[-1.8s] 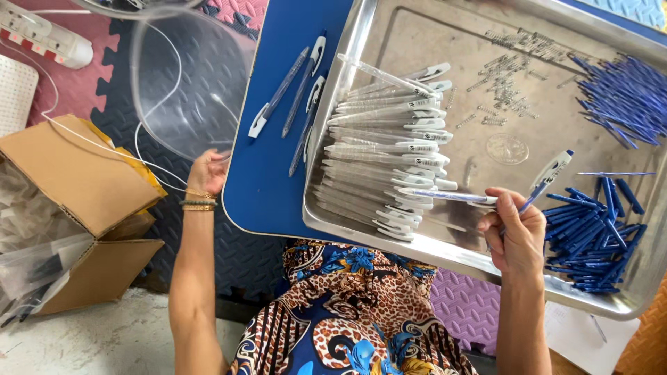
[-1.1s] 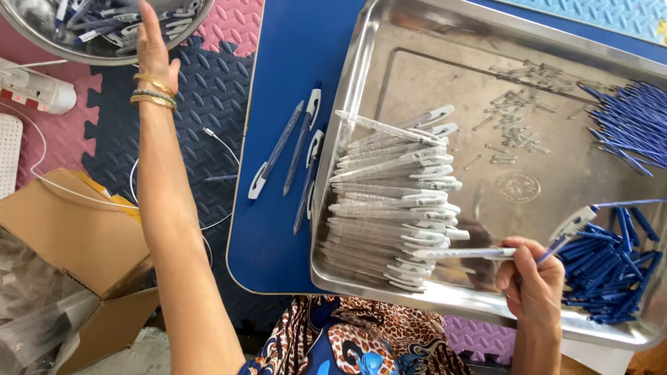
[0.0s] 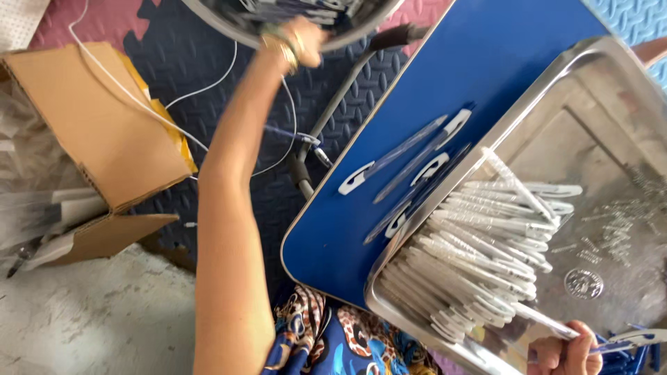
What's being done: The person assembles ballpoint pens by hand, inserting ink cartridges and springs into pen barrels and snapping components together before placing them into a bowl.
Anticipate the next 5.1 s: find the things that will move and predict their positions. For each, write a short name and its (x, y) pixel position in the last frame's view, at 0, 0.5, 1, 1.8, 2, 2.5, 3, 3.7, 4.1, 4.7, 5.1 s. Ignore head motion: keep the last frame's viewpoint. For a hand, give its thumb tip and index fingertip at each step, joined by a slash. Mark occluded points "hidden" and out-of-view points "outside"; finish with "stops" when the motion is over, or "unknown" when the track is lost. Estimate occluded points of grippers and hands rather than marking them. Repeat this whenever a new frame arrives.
steel bowl of pens: (292, 12) (262, 81) (253, 33) stops
blue pen with white clip: (617, 345) outside outside (635, 374) (626, 371) (584, 348) outside outside outside outside outside
clear pen barrel with white clip: (544, 320) (539, 349) (537, 346) (501, 335) (537, 356) (573, 342) (555, 315) (593, 272) (646, 254) (644, 233) (637, 192)
thin blue ink refill: hidden hidden hidden hidden hidden hidden (640, 362) outside outside (660, 279) hidden
left hand: (310, 62)/(321, 40) (291, 156)/(307, 145) (280, 149)/(287, 135) unknown
right hand: (587, 342)/(573, 327) outside/(570, 361) outside/(566, 360) (560, 351)/(556, 343) (578, 352)/(574, 343) (574, 341)/(562, 324) outside outside outside outside outside

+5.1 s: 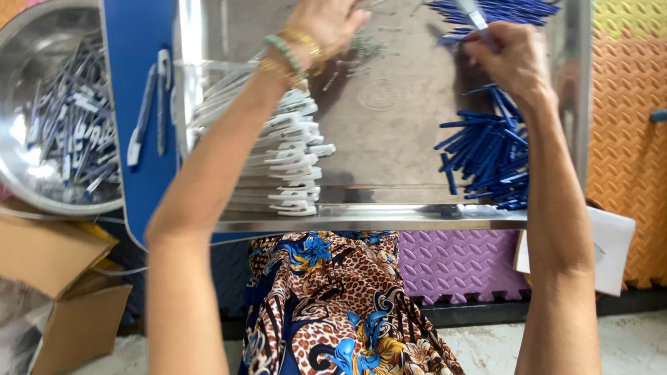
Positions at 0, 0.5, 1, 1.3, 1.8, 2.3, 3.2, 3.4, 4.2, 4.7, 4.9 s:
blue pen with white clip: (477, 23) (466, 35) (502, 57) (493, 94) (402, 103) (463, 124) (430, 159) (416, 191) (448, 67) (449, 57) (475, 58)
clear pen barrel with white clip: (360, 6) (252, 60) (245, 59) stops
clear pen with white clip: (142, 115) (142, 115) (170, 91) (115, 108) (270, 134) (333, 145) (343, 156) (343, 153) (354, 151) (356, 152) (365, 153)
blue plastic pen plunger: hidden hidden hidden hidden hidden (364, 92) (364, 99) (363, 94) (393, 107) (397, 107) (418, 107)
left hand: (367, 14)/(357, 3) (249, 76)/(258, 69) (177, 92)/(162, 77) (107, 68)/(102, 66) (259, 127)/(244, 119) (333, 156)/(345, 129) (346, 162)/(355, 130) (347, 160)/(350, 128) (357, 160)/(368, 129) (364, 157)/(371, 123) (369, 162)/(379, 127)
right hand: (469, 46)/(472, 45) (452, 51)/(450, 47) (490, 55)/(467, 98) (481, 92)/(453, 120) (367, 131)/(359, 119) (471, 112)/(414, 120) (359, 146)/(378, 146) (353, 151)/(363, 160) (410, 83)/(398, 94) (408, 82)/(409, 116) (439, 81)/(435, 100)

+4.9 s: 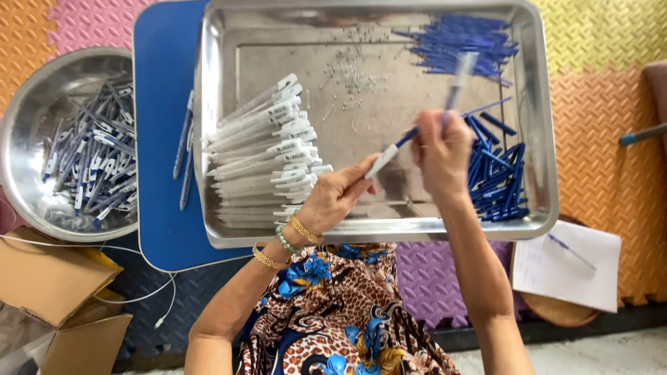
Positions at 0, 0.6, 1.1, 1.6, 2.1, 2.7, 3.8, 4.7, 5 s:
blue pen with white clip: (454, 94) (550, 103) (548, 75) (558, 87) (554, 92) (560, 94) (356, 123) (538, 32) (527, 33)
clear pen with white clip: (365, 176) (361, 197) (354, 183) (363, 167) (364, 177) (358, 191) (283, 194) (349, 101) (348, 96)
thin blue ink refill: hidden (438, 147) (420, 134) (430, 148) (435, 154) (423, 168) (317, 163) (464, 48) (460, 54)
blue plastic pen plunger: (410, 135) (495, 126) (479, 109) (489, 120) (489, 127) (494, 129) hidden hidden hidden
left hand: (369, 185)/(377, 154) (374, 199)/(385, 175) (366, 165)/(374, 194) (392, 177)/(383, 166) (395, 181)/(386, 177) (384, 195)/(377, 196) (300, 194)/(301, 194) (362, 105)/(366, 98) (364, 48)/(367, 59)
right hand: (426, 113)/(424, 129) (520, 107)/(508, 119) (514, 84)/(501, 98) (524, 96)/(507, 109) (520, 103)/(506, 114) (523, 102)/(513, 115) (341, 146)/(331, 138) (514, 31)/(508, 46) (508, 38)/(504, 46)

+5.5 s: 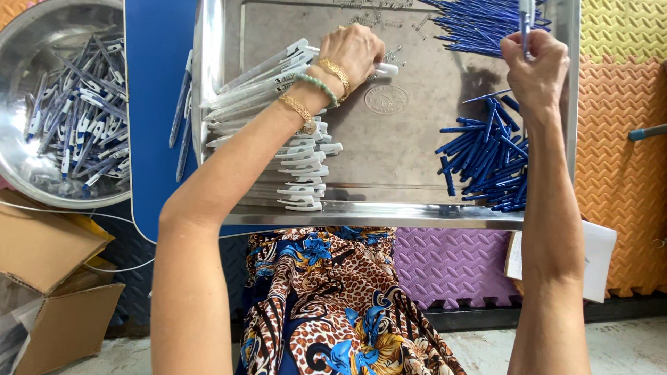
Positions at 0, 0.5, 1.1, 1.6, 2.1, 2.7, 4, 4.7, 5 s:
blue pen with white clip: (526, 23) (432, 25) (390, 37) (349, 41) (391, 49) (415, 76) (388, 135) (379, 197) (412, 161)
clear pen with white clip: (356, 65) (350, 77) (261, 55) hidden hidden hidden hidden hidden hidden
clear pen with white clip: (180, 99) (180, 99) (180, 99) (180, 99) (180, 99) (170, 106) (303, 150) (317, 155) (320, 157)
blue plastic pen plunger: hidden hidden hidden hidden hidden hidden (332, 92) (352, 93) (361, 95)
left hand: (375, 66)/(371, 62) (365, 86)/(361, 76) (282, 45)/(280, 47) (308, 78)/(306, 44) (187, 69)/(181, 46) (181, 113)/(180, 96) (313, 157)/(322, 126) (327, 153)/(337, 128) (331, 152)/(346, 130)
right hand: (506, 43)/(505, 45) (422, 39)/(431, 43) (382, 59)/(384, 55) (335, 62)/(330, 57) (375, 50)/(366, 59) (409, 65)/(393, 87) (339, 132)/(355, 128) (339, 163)/(352, 170) (354, 147)/(365, 157)

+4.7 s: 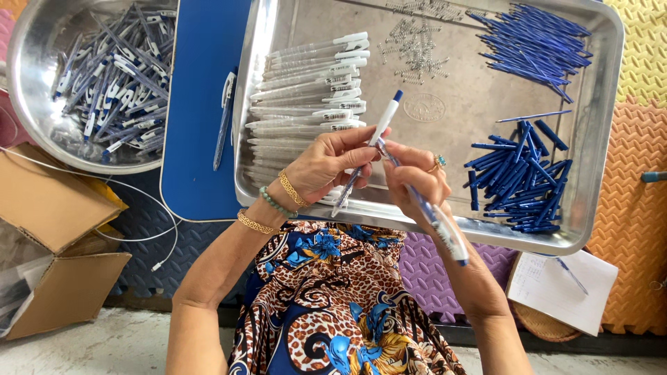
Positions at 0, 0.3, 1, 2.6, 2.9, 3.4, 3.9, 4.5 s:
blue pen with white clip: (422, 202) (468, 170) (440, 204) (526, 97) (578, 65) (601, 66) (550, 77) (502, 87)
clear pen with white clip: (368, 152) (375, 154) (386, 146) (413, 156) (412, 116) (403, 55) outside (315, 51)
thin blue ink refill: hidden hidden hidden (462, 117) (494, 91) (529, 68) (530, 69) hidden
blue plastic pen plunger: (398, 96) (409, 99) (414, 95) (507, 108) (500, 93) (499, 100) (499, 100) hidden
left hand: (374, 151)/(384, 128) (381, 151)/(396, 131) (385, 148)/(392, 125) (403, 159)/(416, 138) (397, 128)/(420, 120) (408, 30)/(415, 37) outside (307, 52)/(319, 45)
right hand: (385, 162)/(400, 172) (410, 149)/(417, 161) (406, 164)/(407, 168) (491, 118)/(483, 108) (552, 66)/(534, 78) (583, 49)/(570, 60) (585, 50)/(602, 51) (512, 98)/(507, 84)

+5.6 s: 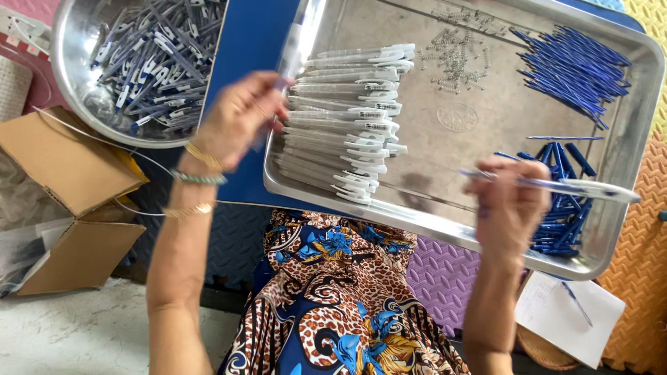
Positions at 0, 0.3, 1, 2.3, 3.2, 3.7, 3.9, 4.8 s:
blue pen with white clip: (550, 185) (473, 160) (486, 171) (583, 79) (624, 95) (596, 102) (498, 77) (469, 81)
clear pen with white clip: (279, 83) (381, 141) (401, 150) (420, 99) (415, 45) (405, 61) (403, 64) (376, 59)
blue plastic pen plunger: hidden (418, 94) (435, 113) (531, 82) (583, 93) hidden hidden hidden
thin blue ink refill: hidden hidden hidden hidden (469, 66) (466, 78) (467, 78) (449, 84)
left hand: (282, 98)/(294, 87) (367, 146)/(393, 139) (391, 160)/(407, 135) (415, 103)/(430, 103) (409, 41)/(417, 51) (408, 65)/(418, 62) (403, 71)/(417, 63) (372, 93)/(382, 60)
right hand: (508, 170)/(506, 172) (428, 151)/(438, 147) (432, 149)/(443, 153) (569, 63)/(553, 77) (613, 72)/(611, 91) (553, 116)/(576, 112) (481, 96)/(499, 72) (468, 88)/(475, 81)

